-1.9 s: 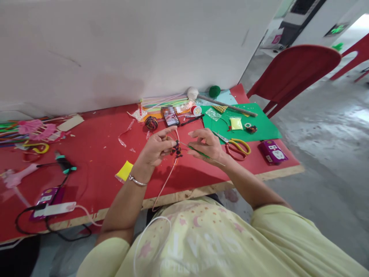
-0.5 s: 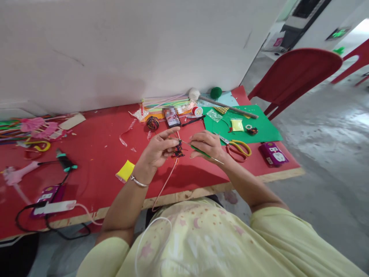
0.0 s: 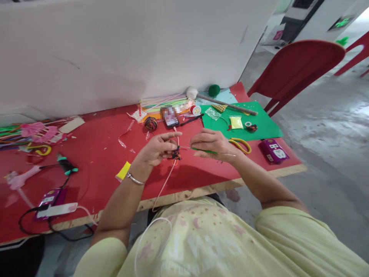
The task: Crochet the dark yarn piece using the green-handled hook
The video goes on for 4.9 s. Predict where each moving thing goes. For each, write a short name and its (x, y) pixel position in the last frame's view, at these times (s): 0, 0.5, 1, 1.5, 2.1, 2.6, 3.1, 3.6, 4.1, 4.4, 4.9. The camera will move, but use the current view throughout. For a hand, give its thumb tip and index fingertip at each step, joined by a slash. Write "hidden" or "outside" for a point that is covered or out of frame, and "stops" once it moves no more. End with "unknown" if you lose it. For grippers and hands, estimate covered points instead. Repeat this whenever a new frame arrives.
green-handled crochet hook: (209, 152) (201, 133) (185, 107) (179, 107) (181, 108) (180, 108) (182, 105) (180, 108) (181, 107) (178, 107) (183, 108)
dark yarn crochet piece: (175, 152) (183, 139) (165, 119) (160, 111) (160, 111) (159, 113) (162, 111) (161, 111) (162, 111) (162, 115) (166, 121)
left hand: (177, 148)/(182, 135) (181, 134)/(180, 120) (163, 108)/(157, 96) (156, 107)/(149, 91) (156, 109)/(147, 90) (156, 108)/(148, 90) (159, 111)/(148, 89) (157, 110)/(145, 88) (160, 109)/(147, 88) (160, 113)/(159, 96) (160, 119)/(163, 104)
right hand: (194, 157)/(191, 150) (189, 128)/(188, 140) (165, 102)/(165, 115) (163, 98)/(163, 112) (165, 99)/(163, 112) (164, 101)/(165, 113) (168, 97)/(169, 111) (166, 98)/(167, 113) (166, 99)/(167, 113) (172, 102)/(169, 115) (170, 109)/(169, 118)

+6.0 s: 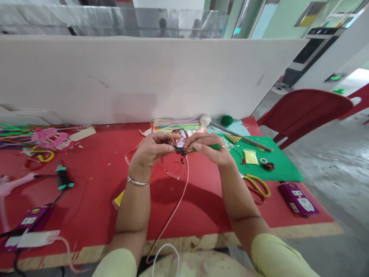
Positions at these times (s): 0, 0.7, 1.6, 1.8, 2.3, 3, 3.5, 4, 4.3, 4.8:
green-handled crochet hook: (209, 146) (199, 147) (201, 147) (204, 147) (203, 145) (203, 143) (207, 146) (203, 147) (202, 144) (196, 161)
dark yarn crochet piece: (181, 152) (177, 144) (174, 148) (174, 150) (181, 144) (173, 149) (172, 153) (176, 151) (180, 148) (179, 164)
left hand: (176, 149)/(180, 137) (181, 141)/(179, 129) (174, 143)/(177, 135) (174, 145)/(176, 139) (182, 139)/(180, 129) (176, 143)/(178, 137) (175, 146)/(178, 142) (179, 145)/(180, 140) (181, 142)/(182, 136) (183, 158)/(178, 151)
right hand: (195, 146)/(188, 153) (190, 140)/(183, 146) (186, 145)/(182, 143) (188, 146)/(183, 146) unknown

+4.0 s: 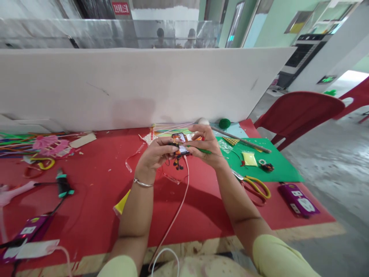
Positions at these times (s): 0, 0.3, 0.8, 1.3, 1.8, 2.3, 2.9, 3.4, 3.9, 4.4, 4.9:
green-handled crochet hook: (202, 150) (200, 148) (196, 164) (207, 187) (213, 193) (216, 187) (207, 190) (202, 178) (213, 176) (197, 193) (212, 194)
dark yarn crochet piece: (176, 155) (180, 151) (179, 167) (181, 193) (176, 198) (180, 199) (187, 185) (191, 196) (190, 193) (185, 185) (184, 190)
left hand: (178, 149)/(180, 144) (180, 146)/(181, 140) (183, 162)/(178, 155) (184, 188)/(182, 178) (181, 192)/(180, 184) (187, 196)/(188, 186) (192, 183)/(184, 165) (191, 195)/(192, 179) (192, 192)/(192, 178) (190, 184)/(188, 172) (184, 192)/(187, 186)
right hand: (188, 150)/(183, 145) (187, 147)/(182, 144) (182, 161)/(180, 155) (192, 191)/(187, 182) (197, 197)/(192, 188) (201, 190)/(197, 194) (196, 183)/(189, 186) (199, 172)/(195, 178) (198, 179)/(202, 185) (188, 190)/(188, 184) (198, 197)/(197, 196)

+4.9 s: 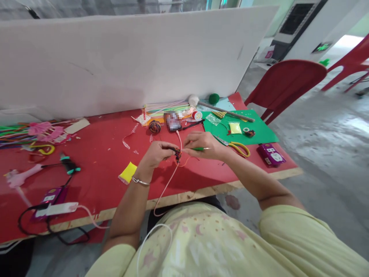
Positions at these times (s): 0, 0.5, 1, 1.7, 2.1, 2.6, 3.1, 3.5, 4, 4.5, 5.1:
green-handled crochet hook: (197, 148) (195, 147) (197, 148) (194, 151) (196, 149) (198, 148) (197, 155) (198, 147) (204, 146) stops
dark yarn crochet piece: (176, 152) (179, 152) (181, 156) (180, 151) (181, 151) (183, 150) (179, 148) (180, 153) (180, 157) (179, 161) (178, 160)
left hand: (176, 153)/(179, 149) (182, 148)/(181, 142) (183, 150)/(182, 145) (183, 148)/(179, 140) (185, 148)/(178, 133) (187, 149)/(178, 132) (188, 147)/(171, 127) (184, 151)/(181, 134) (180, 156)/(182, 137) (178, 159)/(186, 141) (178, 157)/(184, 140)
right hand: (186, 151)/(186, 153) (190, 140)/(184, 142) (192, 140)/(185, 145) (183, 152)/(183, 143) (190, 143)/(184, 148) (193, 142)/(188, 148) (189, 150)/(186, 153) (198, 141)/(189, 148) (195, 146)/(195, 153) (196, 145)/(197, 155) (194, 142)/(194, 151)

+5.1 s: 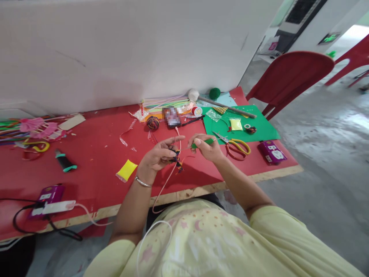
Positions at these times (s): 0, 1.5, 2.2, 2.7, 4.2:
green-handled crochet hook: (204, 143) (196, 149) (197, 144) (203, 144) (198, 143)
dark yarn crochet piece: (176, 158) (180, 149) (177, 157) (173, 159) (179, 152)
left hand: (176, 155)/(183, 137) (186, 146)/(175, 128) (177, 153)/(180, 137) (171, 156)/(180, 141) (181, 151)/(178, 139)
right hand: (194, 140)/(193, 150) (190, 141)/(186, 145) (190, 141)/(187, 144) (193, 147)/(191, 147) (185, 149)/(189, 151)

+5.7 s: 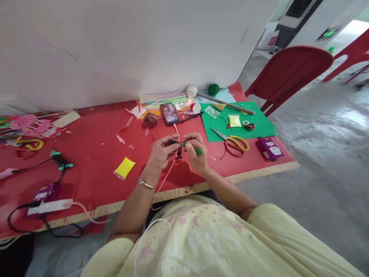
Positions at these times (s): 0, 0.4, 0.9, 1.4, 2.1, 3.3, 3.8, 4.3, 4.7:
green-handled crochet hook: (194, 148) (192, 153) (199, 153) (200, 151) (196, 148) (201, 149) (197, 147) (200, 147) (206, 147)
dark yarn crochet piece: (178, 148) (178, 151) (174, 156) (172, 155) (180, 150) (180, 151) (179, 148) (179, 152) (177, 157)
left hand: (182, 145)/(179, 136) (182, 148)/(183, 140) (177, 152)/(180, 141) (174, 153)/(179, 143) (182, 146)/(178, 132) (183, 150)/(183, 136) (183, 143)/(178, 133) (180, 146)/(180, 137) (180, 149)/(182, 139)
right hand: (186, 143)/(183, 147) (182, 153)/(183, 149) (187, 155)/(185, 148) (190, 154)/(187, 148) (189, 142)/(185, 146) (191, 148)/(190, 147) (194, 140)/(187, 144) (195, 144)/(186, 145) (197, 152)/(194, 146)

